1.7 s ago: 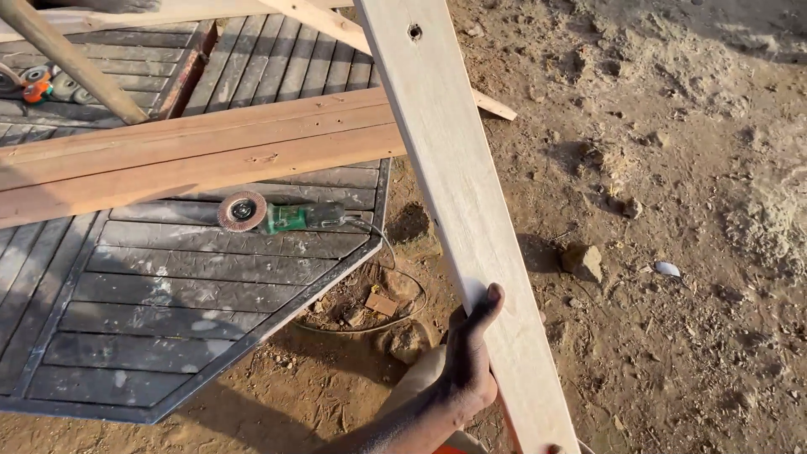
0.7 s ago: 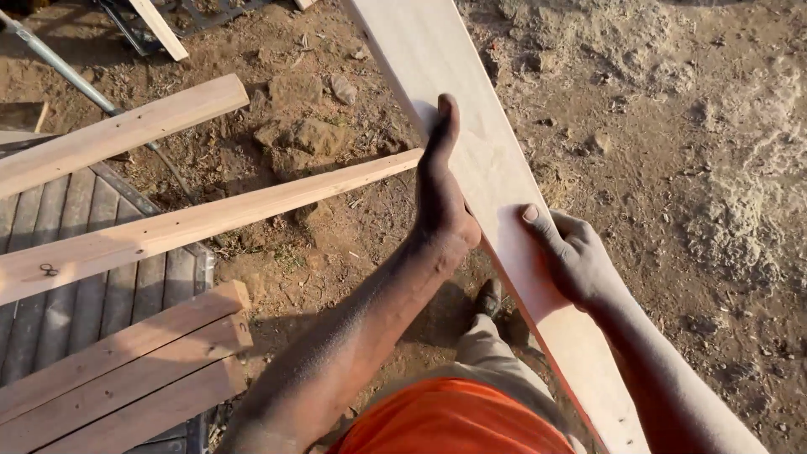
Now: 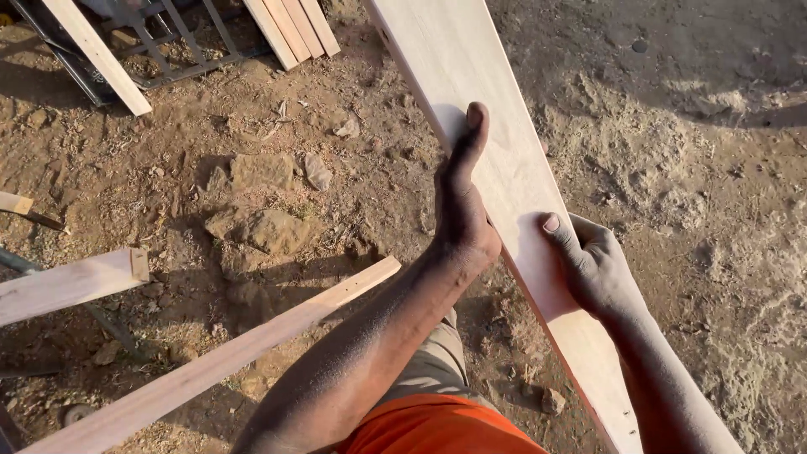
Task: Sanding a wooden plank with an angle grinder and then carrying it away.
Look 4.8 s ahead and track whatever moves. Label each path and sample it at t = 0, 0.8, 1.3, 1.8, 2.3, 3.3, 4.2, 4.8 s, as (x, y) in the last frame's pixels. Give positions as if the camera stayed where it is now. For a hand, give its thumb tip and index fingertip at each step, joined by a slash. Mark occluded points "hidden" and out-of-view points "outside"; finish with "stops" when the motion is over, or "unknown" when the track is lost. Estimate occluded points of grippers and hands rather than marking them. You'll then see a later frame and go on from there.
long pale wooden plank with drilled holes: (477, 95) outside outside outside outside outside outside outside
left hand: (486, 99)/(483, 102) outside outside outside outside outside outside outside
right hand: (537, 219)/(532, 244) outside outside outside outside outside outside outside

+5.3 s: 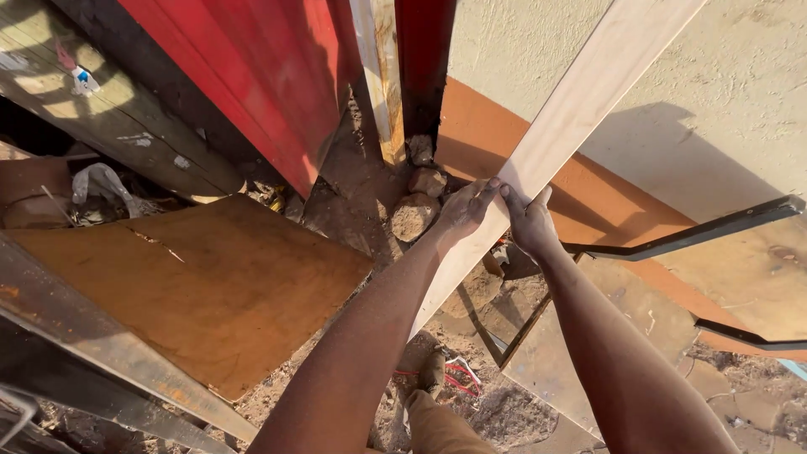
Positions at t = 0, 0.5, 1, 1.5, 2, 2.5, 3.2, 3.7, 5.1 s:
long pale wooden plank with drilled holes: (545, 149) (520, 179) (520, 179) (520, 179) hidden hidden hidden hidden hidden
left hand: (502, 179)/(493, 189) (367, 406)/(377, 404) outside outside outside outside outside outside outside
right hand: (501, 187)/(533, 193) (438, 396)/(460, 385) outside/(404, 449) outside outside outside outside outside outside

